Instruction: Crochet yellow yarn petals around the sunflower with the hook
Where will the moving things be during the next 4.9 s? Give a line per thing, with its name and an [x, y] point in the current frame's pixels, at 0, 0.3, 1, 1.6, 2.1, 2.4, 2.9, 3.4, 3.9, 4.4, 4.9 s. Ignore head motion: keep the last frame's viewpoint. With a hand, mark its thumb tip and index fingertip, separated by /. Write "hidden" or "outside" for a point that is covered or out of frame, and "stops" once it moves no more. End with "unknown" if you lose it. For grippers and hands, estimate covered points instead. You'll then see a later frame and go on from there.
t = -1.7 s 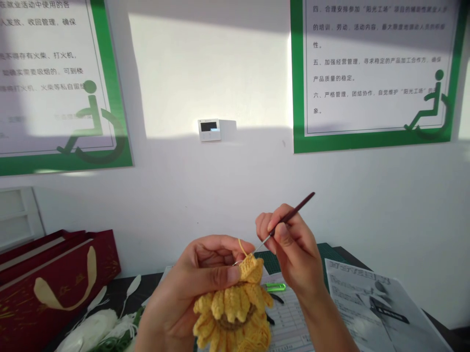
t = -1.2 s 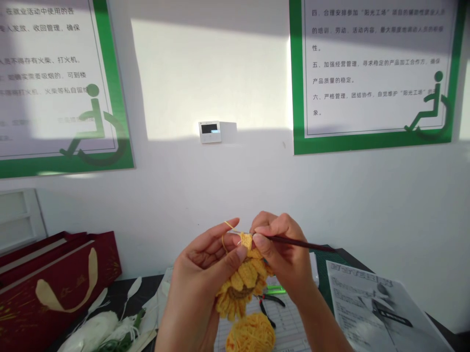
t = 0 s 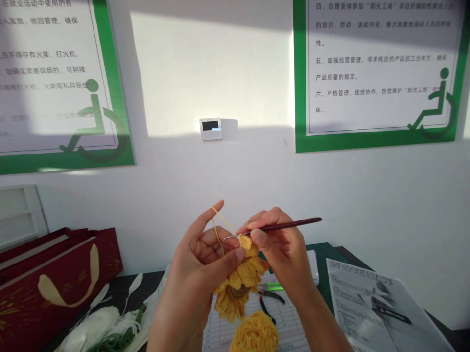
yellow crocheted sunflower: [240, 280] [238, 279] [247, 282] [240, 278] [236, 269] [237, 266] [235, 271] [245, 283] [231, 289] [240, 276] [238, 287]
crochet hook with dark red handle: [275, 228] [271, 276] [281, 217] [298, 232] [290, 258] [274, 276] [274, 223] [302, 261] [261, 226] [279, 234] [283, 221]
left hand: [251, 243]/[222, 203] [251, 244]/[226, 208] [257, 254]/[246, 221] [255, 251]/[244, 224] [251, 240]/[228, 210] [249, 232]/[225, 207] [247, 240]/[233, 213] [255, 251]/[250, 219] [251, 255]/[246, 229] [252, 242]/[235, 213] [255, 260]/[249, 225]
right hand: [251, 231]/[252, 232] [252, 243]/[243, 248] [272, 224]/[268, 226] [271, 240]/[267, 248] [253, 245]/[255, 253] [255, 244]/[246, 252] [259, 217]/[265, 232] [267, 245]/[261, 255] [257, 221]/[257, 239] [252, 236]/[261, 240] [278, 222]/[274, 229]

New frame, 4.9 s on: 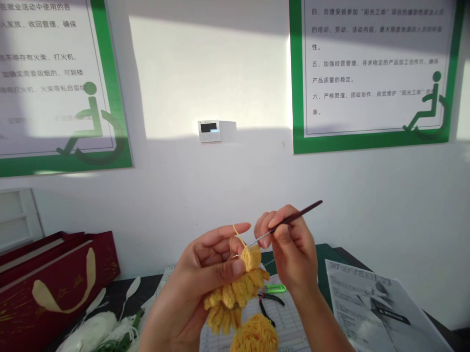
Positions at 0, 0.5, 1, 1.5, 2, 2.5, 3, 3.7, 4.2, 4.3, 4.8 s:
yellow crocheted sunflower: [236, 290] [230, 277] [246, 284] [247, 278] [238, 275] [237, 275] [230, 276] [236, 265] [232, 266] [232, 264] [238, 281]
crochet hook with dark red handle: [281, 224] [264, 235] [288, 238] [272, 220] [279, 219] [294, 238] [273, 287] [272, 289] [268, 221] [268, 223] [294, 237]
left hand: [253, 263]/[247, 228] [248, 245]/[235, 219] [255, 248]/[240, 214] [256, 252]/[237, 212] [249, 250]/[230, 218] [249, 251]/[229, 219] [246, 249]/[226, 218] [249, 237]/[219, 208] [245, 240]/[223, 209] [244, 240]/[224, 209] [250, 249]/[244, 216]
right hand: [276, 224]/[272, 232] [240, 238]/[248, 241] [254, 238]/[256, 241] [260, 223]/[260, 229] [266, 229]/[264, 231] [264, 250]/[259, 254] [245, 257]/[245, 274] [251, 248]/[244, 258] [258, 218]/[264, 232] [255, 221]/[260, 232] [268, 239]/[263, 243]

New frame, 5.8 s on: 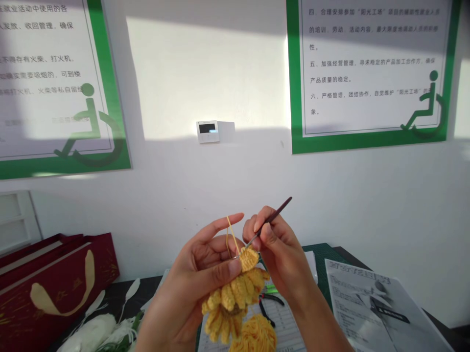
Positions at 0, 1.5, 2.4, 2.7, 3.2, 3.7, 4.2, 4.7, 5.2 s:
yellow crocheted sunflower: [235, 295] [236, 286] [236, 290] [238, 285] [241, 255] [245, 278] [237, 276] [236, 275] [232, 276]
crochet hook with dark red handle: [267, 224] [291, 235] [259, 229] [258, 225] [283, 218] [295, 284] [279, 220] [312, 235] [289, 292]
left hand: [246, 262]/[243, 217] [252, 252]/[241, 217] [247, 251]/[234, 216] [249, 249]/[239, 217] [265, 261]/[235, 211] [263, 263]/[242, 216] [256, 266]/[241, 221] [255, 261]/[240, 224] [255, 258]/[236, 219]
right hand: [264, 222]/[260, 234] [265, 238]/[264, 242] [246, 228]/[246, 237] [251, 224]/[247, 232] [260, 215]/[260, 222] [267, 239]/[266, 249] [276, 221]/[271, 227] [281, 239]/[276, 248] [260, 249]/[255, 264]

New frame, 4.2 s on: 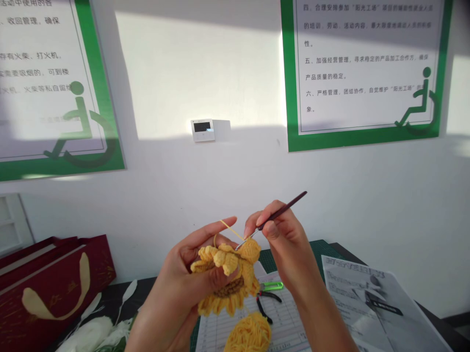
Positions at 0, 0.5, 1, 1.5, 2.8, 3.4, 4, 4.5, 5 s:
yellow crocheted sunflower: [228, 278] [227, 277] [223, 277] [225, 255] [228, 263] [234, 287] [240, 298] stops
crochet hook with dark red handle: [271, 219] [303, 235] [280, 293] [306, 260] [272, 286] [286, 234] [300, 229] [279, 225] [271, 225]
left hand: [247, 267]/[233, 221] [247, 261]/[233, 224] [246, 259]/[228, 220] [247, 248]/[228, 217] [247, 256]/[233, 220] [244, 284]/[248, 239] [248, 301]/[258, 266] [245, 304]/[256, 273] [249, 307]/[259, 275]
right hand: [267, 221]/[263, 227] [272, 239]/[267, 248] [251, 249]/[246, 265] [264, 243]/[258, 245] [260, 243]/[258, 247] [276, 241]/[270, 242] [291, 234]/[282, 242] [276, 225]/[271, 240] [267, 222]/[265, 240]

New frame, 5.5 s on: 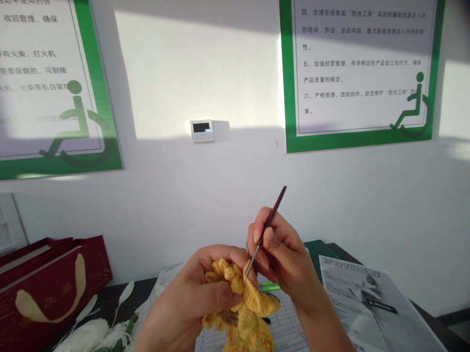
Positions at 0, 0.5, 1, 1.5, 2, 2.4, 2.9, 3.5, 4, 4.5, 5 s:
yellow crocheted sunflower: [239, 299] [237, 289] [222, 268] [226, 268] [225, 272] [225, 267] [223, 275] [227, 279] [227, 275] [221, 256] [226, 264]
crochet hook with dark red handle: [266, 229] [266, 229] [260, 219] [255, 224] [263, 229] [275, 240] [271, 228] [297, 223] [287, 297] [270, 282] [276, 216]
left hand: [251, 297]/[253, 282] [249, 289]/[250, 283] [234, 258]/[230, 242] [238, 260]/[235, 249] [241, 259]/[234, 231] [245, 253]/[225, 217] [245, 258]/[225, 227] [249, 265]/[231, 242] [248, 257]/[231, 236] [244, 245]/[226, 223] [244, 259]/[228, 237]
right hand: [265, 225]/[259, 239] [261, 217]/[264, 241] [251, 213]/[256, 233] [255, 213]/[254, 228] [248, 227]/[254, 238] [244, 238]/[247, 237] [257, 232]/[255, 233] [282, 233]/[273, 239] [249, 258]/[242, 273] [250, 245]/[247, 240] [267, 212]/[267, 232]

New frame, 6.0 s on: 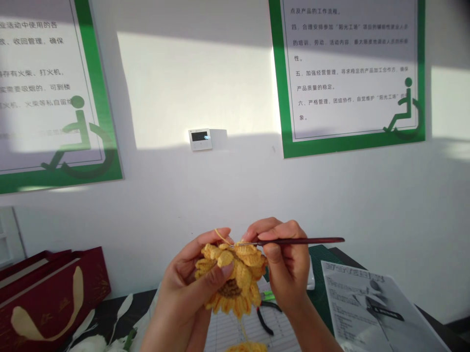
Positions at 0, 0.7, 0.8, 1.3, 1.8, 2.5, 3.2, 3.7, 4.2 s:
yellow crocheted sunflower: [232, 278] [234, 275] [235, 280] [237, 289] [235, 304] [225, 310] [226, 279] [236, 297] [244, 295]
crochet hook with dark red handle: [292, 242] [285, 298] [306, 298] [313, 277] [281, 233] [257, 238] [267, 233] [270, 236] [268, 238]
left hand: [235, 258]/[222, 234] [242, 264]/[240, 237] [243, 268]/[243, 235] [241, 262]/[237, 231] [242, 287]/[243, 244] [243, 305]/[238, 280] [243, 267]/[227, 225] [231, 254]/[236, 244] [246, 267]/[235, 246]
right hand: [268, 246]/[263, 244] [257, 263]/[257, 253] [263, 263]/[261, 256] [273, 260]/[269, 261] [283, 234]/[274, 243] [255, 224]/[257, 250] [242, 241]/[243, 242] [247, 253]/[248, 251] [250, 254]/[246, 252]

